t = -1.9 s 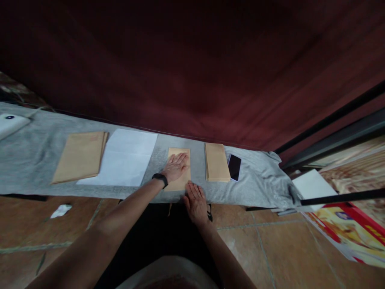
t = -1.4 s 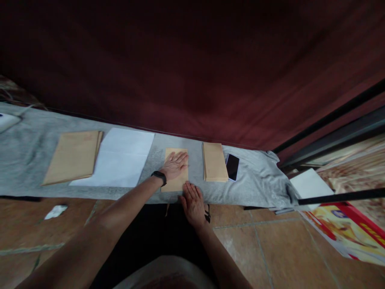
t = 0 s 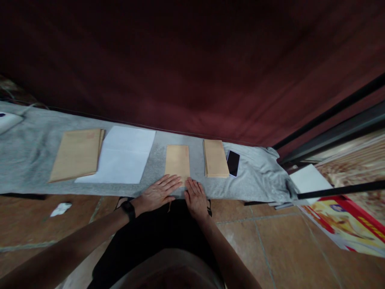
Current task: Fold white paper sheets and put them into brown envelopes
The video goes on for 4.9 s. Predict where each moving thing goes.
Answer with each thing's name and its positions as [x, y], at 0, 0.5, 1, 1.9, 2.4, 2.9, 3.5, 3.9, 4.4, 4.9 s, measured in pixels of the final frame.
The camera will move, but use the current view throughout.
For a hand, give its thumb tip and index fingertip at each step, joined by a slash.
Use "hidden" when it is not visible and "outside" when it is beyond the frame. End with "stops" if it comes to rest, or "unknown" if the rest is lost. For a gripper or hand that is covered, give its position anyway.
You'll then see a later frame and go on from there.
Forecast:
left hand: [174, 198]/[183, 185] [174, 198]/[182, 185] [174, 196]/[182, 185] [182, 170]/[185, 161] [187, 160]/[189, 153] [186, 177]/[190, 168] [175, 199]/[177, 182] [173, 199]/[177, 184] [171, 197]/[172, 184] [168, 189]/[175, 182]
right hand: [186, 193]/[185, 182] [178, 173]/[178, 163] [181, 159]/[185, 151] [180, 192]/[181, 180] [180, 192]/[181, 180] [180, 193]/[182, 182] [187, 194]/[188, 182] [173, 197]/[177, 183] [188, 191]/[187, 182] unknown

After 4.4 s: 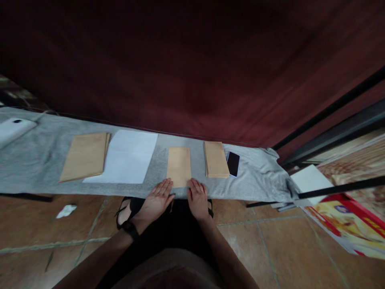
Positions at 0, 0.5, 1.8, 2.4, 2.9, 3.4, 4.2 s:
brown envelope: [179, 167] [179, 165] [175, 168] [176, 169] [176, 169] [182, 163] [186, 169]
left hand: [173, 197]/[174, 184] [170, 188]/[177, 181] [174, 193]/[176, 197] [173, 201]/[169, 183] [166, 187]/[164, 175] [183, 186]/[179, 169] [180, 187]/[177, 189]

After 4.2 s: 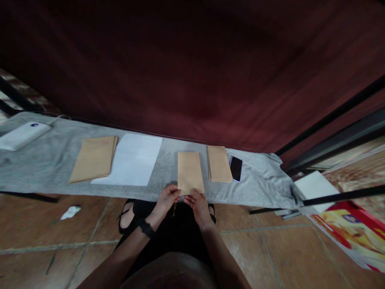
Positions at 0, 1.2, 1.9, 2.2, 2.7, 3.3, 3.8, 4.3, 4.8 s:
left hand: [184, 191]/[181, 192] [187, 191]/[191, 182] [194, 168]/[196, 161] [195, 165]/[197, 158] [182, 186]/[181, 176] [182, 190]/[181, 178] [181, 185]/[177, 177] stops
right hand: [193, 189]/[191, 193] [195, 200]/[192, 192] [196, 201]/[191, 190] [197, 200]/[191, 190] [197, 192]/[195, 186] [194, 191]/[193, 187] [198, 188]/[199, 187] stops

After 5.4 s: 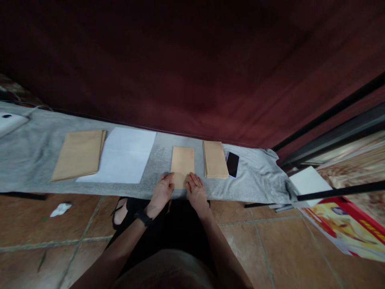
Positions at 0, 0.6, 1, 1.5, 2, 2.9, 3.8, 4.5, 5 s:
brown envelope: [182, 166] [182, 166] [182, 167] [182, 167] [184, 168] [217, 157] [217, 159] stops
left hand: [171, 185]/[175, 175] [171, 189]/[179, 178] [172, 191]/[182, 180] [172, 185]/[176, 175] [174, 184]/[172, 175] [183, 183]/[181, 179] [181, 184]/[181, 180] [146, 176]/[134, 166] [138, 177]/[136, 176]
right hand: [189, 184]/[187, 176] [187, 165]/[190, 157] [185, 162]/[190, 154] [185, 178]/[189, 168] [197, 188]/[199, 181] [219, 172]/[219, 178] [223, 171]/[216, 179] [212, 180]/[208, 184] [211, 180]/[208, 183]

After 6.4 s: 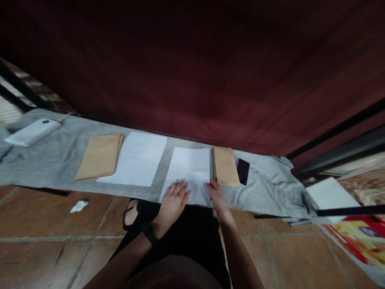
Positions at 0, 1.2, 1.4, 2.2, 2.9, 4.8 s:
left hand: [189, 195]/[190, 188] [175, 188]/[170, 176] [172, 189]/[167, 176] [182, 172]/[179, 162] [189, 159]/[189, 151] [164, 194]/[166, 194]
right hand: [206, 185]/[202, 182] [196, 192]/[202, 180] [201, 195]/[207, 183] [194, 173]/[200, 164] [192, 158]/[194, 152] [208, 193]/[205, 194]

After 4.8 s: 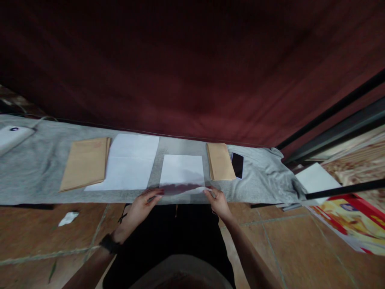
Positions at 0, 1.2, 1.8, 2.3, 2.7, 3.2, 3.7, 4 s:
left hand: [160, 196]/[163, 195] [164, 165]/[162, 169] [166, 167]/[162, 169] [166, 167]/[163, 169] [184, 167]/[182, 159] [184, 169]/[177, 160] [175, 173]/[172, 162] [175, 173]/[173, 162]
right hand: [206, 190]/[203, 191] [201, 163]/[202, 165] [197, 163]/[201, 154] [185, 168]/[188, 158] [186, 169]/[188, 159] [186, 168]/[188, 159] [182, 170]/[184, 161] [175, 183]/[178, 171]

